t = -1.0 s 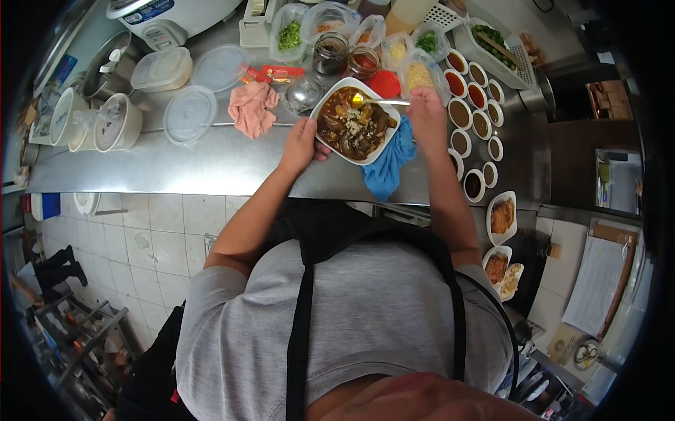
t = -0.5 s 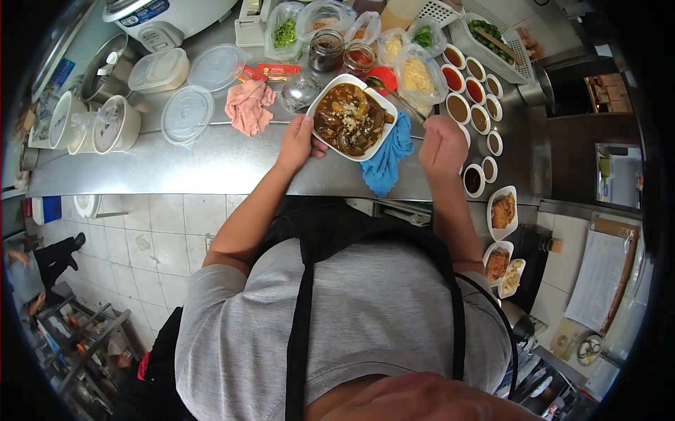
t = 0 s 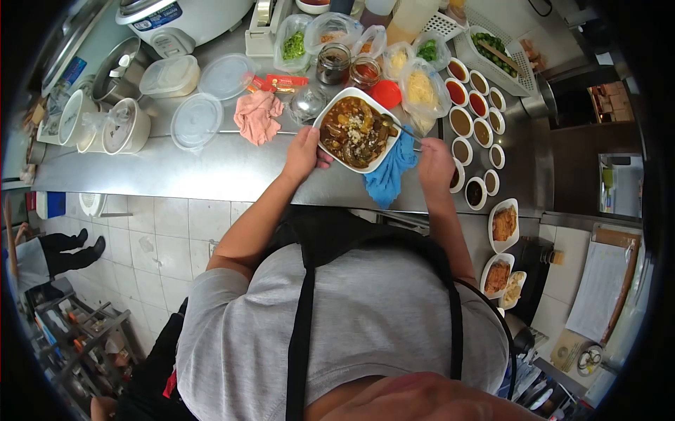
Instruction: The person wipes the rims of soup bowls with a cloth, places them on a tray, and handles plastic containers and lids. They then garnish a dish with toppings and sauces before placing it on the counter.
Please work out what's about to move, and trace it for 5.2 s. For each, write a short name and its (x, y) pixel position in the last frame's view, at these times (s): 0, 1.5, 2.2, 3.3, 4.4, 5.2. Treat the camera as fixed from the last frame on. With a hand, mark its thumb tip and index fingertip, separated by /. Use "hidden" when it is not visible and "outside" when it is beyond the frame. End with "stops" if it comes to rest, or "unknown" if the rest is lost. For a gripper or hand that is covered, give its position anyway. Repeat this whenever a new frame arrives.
white square bowl of stew: (356, 131) (354, 131) (344, 129) (351, 128) (356, 133) (544, 160)
metal spoon: (402, 128) hidden (546, 218) (543, 164) (401, 115) (550, 177)
left hand: (315, 128)/(323, 133) (317, 130)/(327, 138) (314, 127)/(321, 129) (311, 128)/(320, 134) (319, 139)/(330, 129) (460, 66)/(441, 58)
right hand: (427, 144)/(426, 141) (416, 164)/(416, 161) (534, 219)/(533, 221) (549, 166)/(548, 169) (365, 176)/(365, 165) (538, 176)/(535, 170)

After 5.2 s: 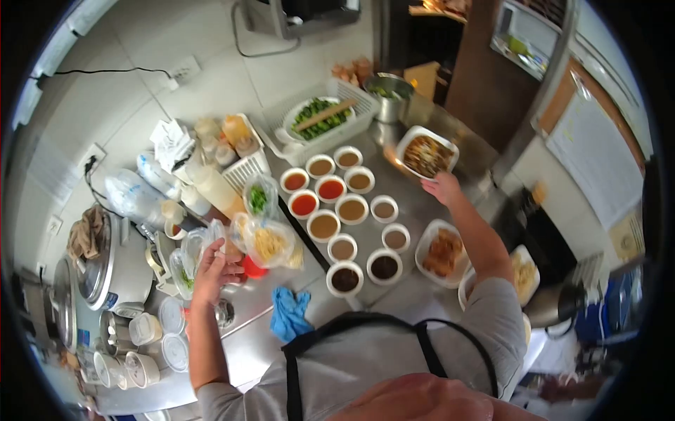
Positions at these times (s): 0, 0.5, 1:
white square bowl of stew: (426, 154) (455, 140) (455, 140)
metal spoon: (447, 158) (476, 142) (475, 144)
left hand: (221, 250)/(224, 240) outside outside
right hand: (435, 175)/(431, 171) (454, 151)/(453, 152) (452, 151)/(455, 156)

